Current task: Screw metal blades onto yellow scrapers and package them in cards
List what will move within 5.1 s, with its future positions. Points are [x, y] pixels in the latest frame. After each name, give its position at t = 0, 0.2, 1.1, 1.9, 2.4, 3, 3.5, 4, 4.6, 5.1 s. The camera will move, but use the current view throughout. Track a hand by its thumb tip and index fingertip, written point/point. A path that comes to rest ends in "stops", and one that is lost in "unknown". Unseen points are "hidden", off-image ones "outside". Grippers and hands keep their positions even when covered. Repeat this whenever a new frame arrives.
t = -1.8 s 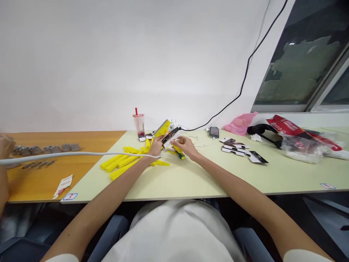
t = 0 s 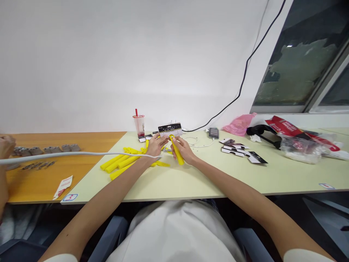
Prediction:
yellow scraper with fitted blade: [174, 144] [178, 142] [180, 142] [177, 139] [176, 137] [174, 135] [173, 135] [174, 134] [169, 132] [159, 123]
black and white packaging card: [170, 130] [173, 129] [176, 132] [173, 131] [172, 131] [170, 129] [167, 129] [170, 127] [163, 126] [156, 116]
left hand: [168, 134]/[163, 134] [168, 134]/[164, 135] [173, 139]/[165, 126] [173, 138]/[167, 133] [174, 137]/[171, 134] [171, 135]/[168, 134] [168, 135]/[165, 135] [166, 131]/[164, 131] [160, 132]/[158, 131] [152, 119]/[149, 118]

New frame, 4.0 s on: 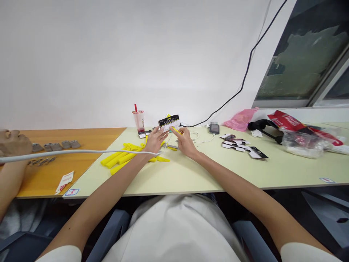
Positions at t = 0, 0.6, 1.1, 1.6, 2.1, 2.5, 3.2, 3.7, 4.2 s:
yellow scraper with fitted blade: [173, 130] [169, 128] [159, 119] [160, 126] [161, 134] stops
black and white packaging card: [169, 122] [163, 121] [155, 112] [158, 120] [161, 128] stops
yellow T-shaped scraper body: [113, 156] [113, 156] [113, 156] [113, 156] [113, 156] [129, 145] [164, 122] [172, 133] [170, 134]
left hand: [165, 127]/[164, 126] [160, 128]/[157, 127] [151, 115]/[148, 113] unknown
right hand: [179, 138]/[169, 127] [174, 138]/[173, 129] [170, 140]/[170, 132] [171, 142]/[169, 139] [173, 144]/[171, 141] [174, 147]/[173, 145] [174, 148]/[172, 149] [173, 149]/[173, 148] [172, 150]/[176, 149]

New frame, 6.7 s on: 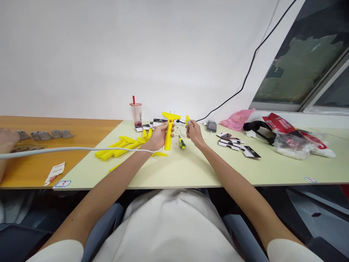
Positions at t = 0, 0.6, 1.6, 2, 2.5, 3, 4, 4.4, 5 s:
yellow T-shaped scraper body: [170, 130] [166, 133] [163, 132] stops
metal scraper blade: [188, 126] [180, 127] [177, 127] [176, 127] [175, 127] [174, 127] [172, 131] [172, 131] [169, 134]
small yellow clamp plate: [188, 122] [179, 129] [173, 130] [173, 128] [173, 131] [172, 132] [170, 131] [169, 132] [167, 134]
left hand: [171, 123]/[172, 120] [179, 121]/[173, 124] [177, 122]/[171, 123] [175, 121]/[169, 122] [176, 123]/[172, 124] [177, 124]/[171, 125] [176, 122]/[169, 124] [175, 122]/[168, 126] [175, 125]/[170, 128]
right hand: [187, 119]/[186, 126] [182, 122]/[182, 130] [173, 130]/[174, 131] [175, 128]/[175, 131] [173, 130]/[176, 134] [172, 131]/[174, 133] [175, 132]/[171, 126] [174, 132]/[169, 132] [174, 133]/[168, 134]

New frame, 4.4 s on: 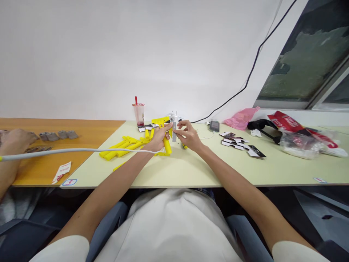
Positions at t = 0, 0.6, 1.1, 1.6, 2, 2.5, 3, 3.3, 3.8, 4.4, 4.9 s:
yellow T-shaped scraper body: [165, 134] [165, 135] [169, 136] [171, 139] stops
metal scraper blade: [174, 131] [172, 134] [188, 117] [178, 124] stops
small yellow clamp plate: [171, 132] [169, 134] [186, 118] [176, 123] [175, 124] [175, 124] [175, 124] [176, 124] stops
left hand: [177, 122]/[170, 126] [177, 125]/[172, 128] [183, 127]/[175, 128] [186, 128]/[181, 131] [181, 125]/[181, 132] [179, 127]/[180, 132] [179, 127]/[180, 132] [181, 127]/[180, 132] stops
right hand: [177, 132]/[171, 132] [176, 133]/[171, 134] [186, 120]/[185, 120] [179, 125]/[180, 125] [179, 125]/[179, 126] [180, 125]/[179, 127] [180, 124]/[180, 127] [181, 124]/[180, 127] stops

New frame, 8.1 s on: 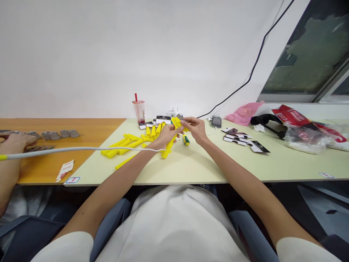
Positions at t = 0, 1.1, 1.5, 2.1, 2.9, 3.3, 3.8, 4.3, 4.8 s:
left hand: [188, 127]/[182, 130] [186, 126]/[182, 130] [184, 125]/[182, 130] [183, 123]/[183, 130] [184, 124]/[183, 130] [183, 121]/[183, 126] stops
right hand: [180, 121]/[182, 121] [181, 121]/[181, 123] [181, 120]/[182, 123] [181, 120]/[183, 122] [181, 120]/[183, 122] [184, 119]/[183, 120] [187, 115]/[188, 122] [188, 115]/[188, 123] [185, 117]/[186, 123]

